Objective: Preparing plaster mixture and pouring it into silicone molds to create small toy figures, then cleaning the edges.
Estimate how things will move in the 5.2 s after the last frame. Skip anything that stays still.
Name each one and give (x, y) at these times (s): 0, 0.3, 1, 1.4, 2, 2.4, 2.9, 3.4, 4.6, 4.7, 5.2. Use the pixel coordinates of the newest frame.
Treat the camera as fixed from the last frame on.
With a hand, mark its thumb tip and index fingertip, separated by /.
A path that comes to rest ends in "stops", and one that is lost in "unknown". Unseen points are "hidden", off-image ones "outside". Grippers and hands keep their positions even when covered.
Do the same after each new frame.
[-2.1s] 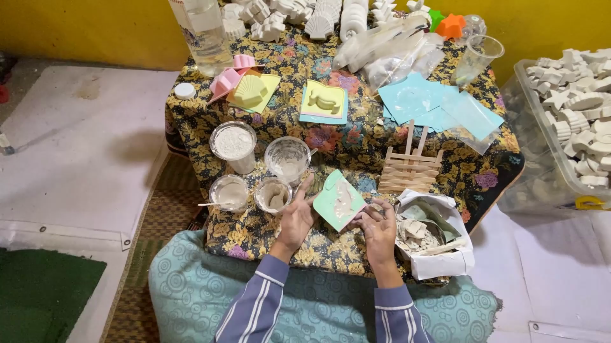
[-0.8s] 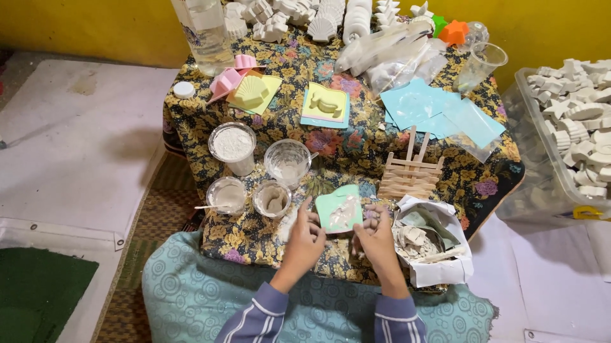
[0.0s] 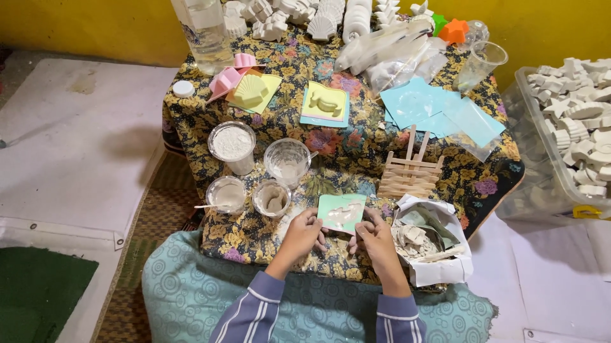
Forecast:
left hand: (319, 219)/(324, 211) (319, 220)/(325, 210) (319, 224)/(325, 210) (321, 223)/(326, 210) (325, 221)/(329, 215) (324, 211)/(330, 220) (328, 206)/(330, 208) (327, 213)/(327, 214) stops

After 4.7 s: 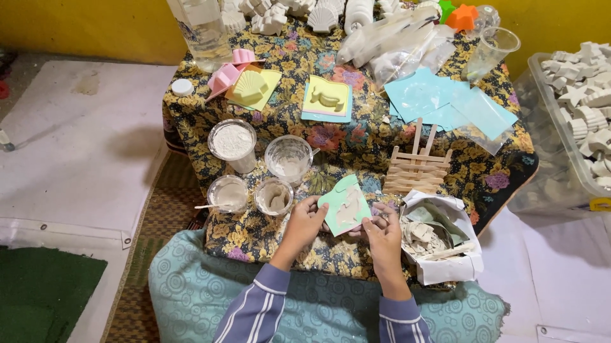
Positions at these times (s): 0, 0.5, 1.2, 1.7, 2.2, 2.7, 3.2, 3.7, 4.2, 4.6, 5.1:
mint green silicone mold: (345, 206) (345, 207) (344, 207) (351, 230) (358, 236) (339, 66) (305, 54) (305, 58) (300, 54) (292, 53) (292, 53)
left hand: (324, 205)/(328, 201) (328, 207)/(329, 203) (327, 209)/(332, 203) (329, 221)/(338, 209) (316, 220)/(334, 221) (299, 232)/(303, 237) (302, 231)/(304, 236) (302, 230)/(305, 237) (301, 227)/(304, 234) (284, 228)/(278, 230) (268, 239)/(261, 227)
right hand: (367, 219)/(375, 206) (367, 221)/(373, 206) (365, 225)/(368, 206) (390, 225)/(365, 217) (384, 229)/(371, 224) (363, 50)/(346, 53) (322, 44)/(326, 43) (326, 41)/(329, 44) (313, 50)/(322, 36) (322, 123)/(337, 92) (298, 158)/(300, 152)

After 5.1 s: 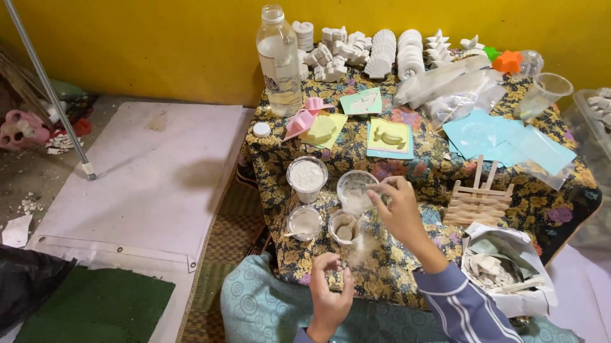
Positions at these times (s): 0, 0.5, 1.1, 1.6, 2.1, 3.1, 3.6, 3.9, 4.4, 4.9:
clear plastic spoon: (371, 190) (366, 198) (364, 201) (329, 165) (327, 173) (327, 172) (327, 169) (327, 169) (343, 185) (367, 226)
left hand: (346, 271)/(339, 259) (305, 262)/(303, 254) (318, 269)/(311, 261) (281, 196)/(273, 184) (305, 197)/(291, 173) (362, 257)/(331, 231) (362, 238)/(346, 221) (363, 230)/(352, 216) (358, 237)/(336, 216) (359, 243)/(328, 223)
right hand: (369, 194)/(368, 188) (367, 206)/(369, 196) (377, 208)/(370, 195) (345, 172)/(340, 167) (343, 164)/(333, 174) (351, 160)/(338, 167) (351, 158)/(336, 164) (352, 157)/(338, 163) (376, 175)/(360, 180) (387, 232)/(377, 225)

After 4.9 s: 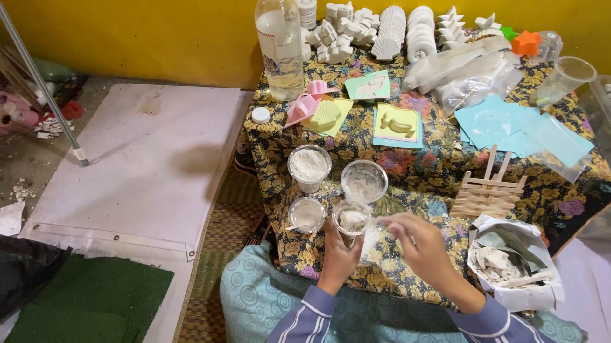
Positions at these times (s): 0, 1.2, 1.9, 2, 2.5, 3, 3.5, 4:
clear plastic spoon: (369, 220) (323, 166) (326, 167) (326, 166) (328, 160) (330, 160) (368, 196) (361, 233)
left hand: (360, 236)/(329, 216) (360, 233)/(347, 211) (362, 233)/(347, 210) (363, 233)/(346, 210) (364, 233)/(348, 211) (363, 233)/(347, 211) (361, 239)/(346, 209) (362, 240)/(342, 214)
right hand: (390, 227)/(380, 219) (336, 174)/(331, 165) (348, 156)/(338, 165) (350, 155)/(339, 163) (354, 147)/(341, 154) (357, 148)/(343, 154) (406, 190)/(387, 194) (378, 251)/(366, 238)

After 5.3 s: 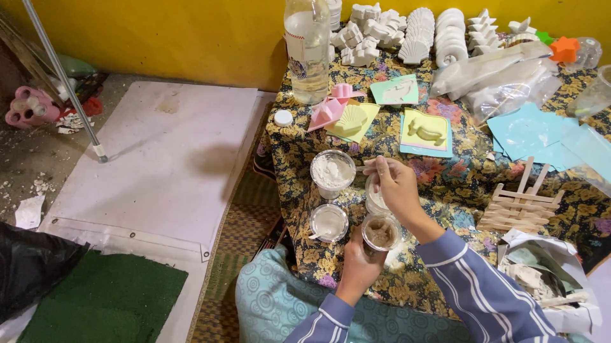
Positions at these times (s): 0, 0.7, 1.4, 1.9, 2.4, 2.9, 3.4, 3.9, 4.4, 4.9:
clear plastic spoon: (353, 170) (403, 203) (407, 225) (333, 162) (338, 169) stops
plaster-coated plastic mixing cup: (381, 234) (380, 234) (379, 233) (379, 234) (380, 232) (381, 231) (381, 234) (397, 245) (417, 256) (419, 257)
clear plastic water bottle: (307, 46) (307, 46) (307, 46) (307, 46) (307, 46) (309, 38) (438, 52) (516, 297) (511, 299) (516, 299)
left hand: (390, 245)/(375, 219) (390, 252)/(379, 220) (391, 249)/(375, 223) (388, 245)/(375, 220) (389, 245)/(375, 217) (387, 246)/(376, 215) (388, 245)/(378, 215) (400, 261)/(388, 230) (429, 274)/(403, 233) (429, 274)/(408, 234)
right hand: (378, 158)/(365, 166) (450, 194)/(427, 199) (437, 249)/(425, 236) (336, 167)/(341, 167) (310, 86)/(351, 35) (286, 47)/(316, 11) (431, 48)/outside (503, 327)/(502, 246) (502, 327)/(474, 249) (507, 326)/(472, 248)

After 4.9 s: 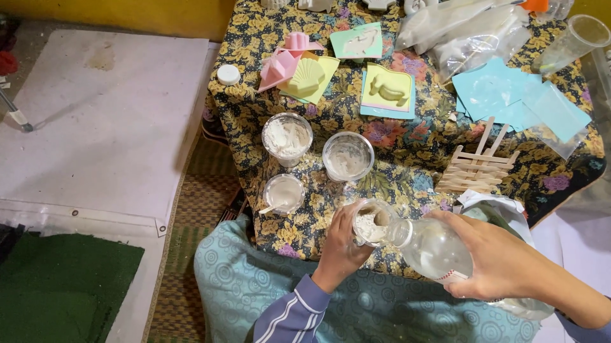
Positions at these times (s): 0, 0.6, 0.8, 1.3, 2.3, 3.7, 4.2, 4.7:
plaster-coated plastic mixing cup: (372, 224) (374, 224) (374, 223) (366, 217) (352, 226) (348, 219) stops
clear plastic water bottle: (461, 259) (461, 260) (461, 259) (451, 244) (442, 259) hidden outside outside
left hand: (381, 240)/(363, 201) (383, 242)/(363, 201) (379, 240)/(362, 201) (373, 235)/(351, 198) (366, 239)/(341, 203) (361, 232)/(352, 202) (361, 233)/(346, 199) (366, 232)/(355, 206)
right hand: (450, 285)/(425, 212) (451, 286)/(427, 214) (451, 287)/(427, 214) (445, 274)/(438, 189) (435, 286)/(406, 215) unknown

